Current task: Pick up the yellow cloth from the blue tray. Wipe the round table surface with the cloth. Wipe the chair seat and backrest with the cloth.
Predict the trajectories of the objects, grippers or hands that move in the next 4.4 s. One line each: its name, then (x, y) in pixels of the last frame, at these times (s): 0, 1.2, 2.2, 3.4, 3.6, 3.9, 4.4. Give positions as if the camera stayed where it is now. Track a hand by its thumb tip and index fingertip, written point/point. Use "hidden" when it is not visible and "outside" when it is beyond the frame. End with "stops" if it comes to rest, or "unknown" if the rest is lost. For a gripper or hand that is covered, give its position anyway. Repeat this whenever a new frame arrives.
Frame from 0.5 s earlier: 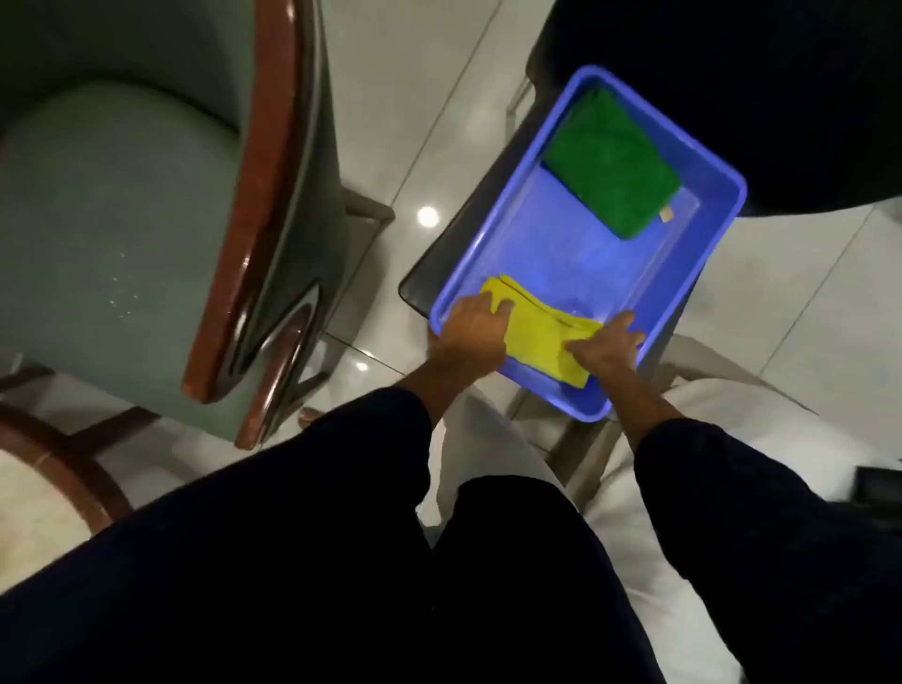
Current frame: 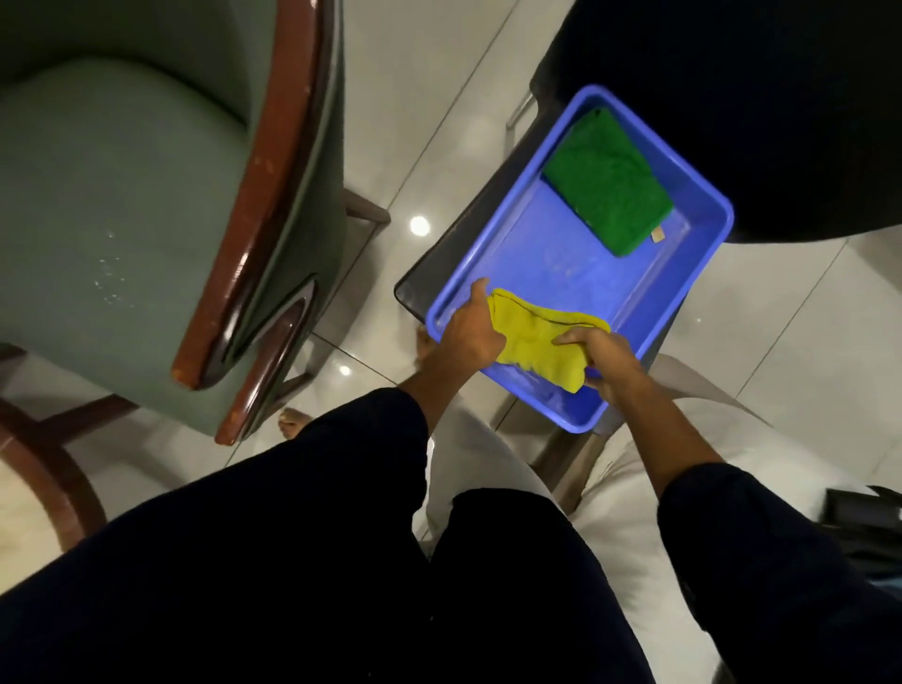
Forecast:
yellow cloth: (541, 338) outside outside outside (28, 508) (46, 463) (127, 265)
left hand: (493, 338)/(482, 275) outside outside outside outside (10, 501)/outside (71, 328)/(46, 294)
right hand: (557, 341)/(568, 338) (14, 503)/outside outside outside (41, 502)/(93, 457) (69, 432)/(75, 417) (119, 223)/(106, 165)

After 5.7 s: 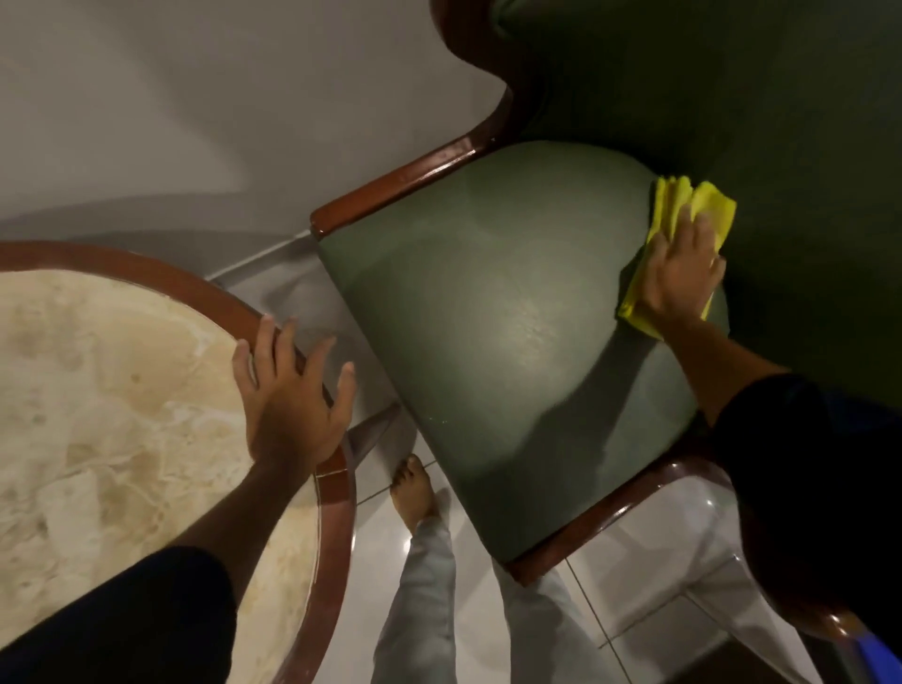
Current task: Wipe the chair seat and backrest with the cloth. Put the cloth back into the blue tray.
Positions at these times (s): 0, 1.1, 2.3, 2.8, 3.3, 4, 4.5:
yellow cloth: (678, 254) (573, 436) outside outside outside outside outside
left hand: (343, 361)/(318, 338) (540, 399)/(554, 334) outside (812, 3)/outside (756, 5)/outside outside outside
right hand: (660, 240)/(687, 213) (572, 474)/(606, 467) outside outside outside outside outside

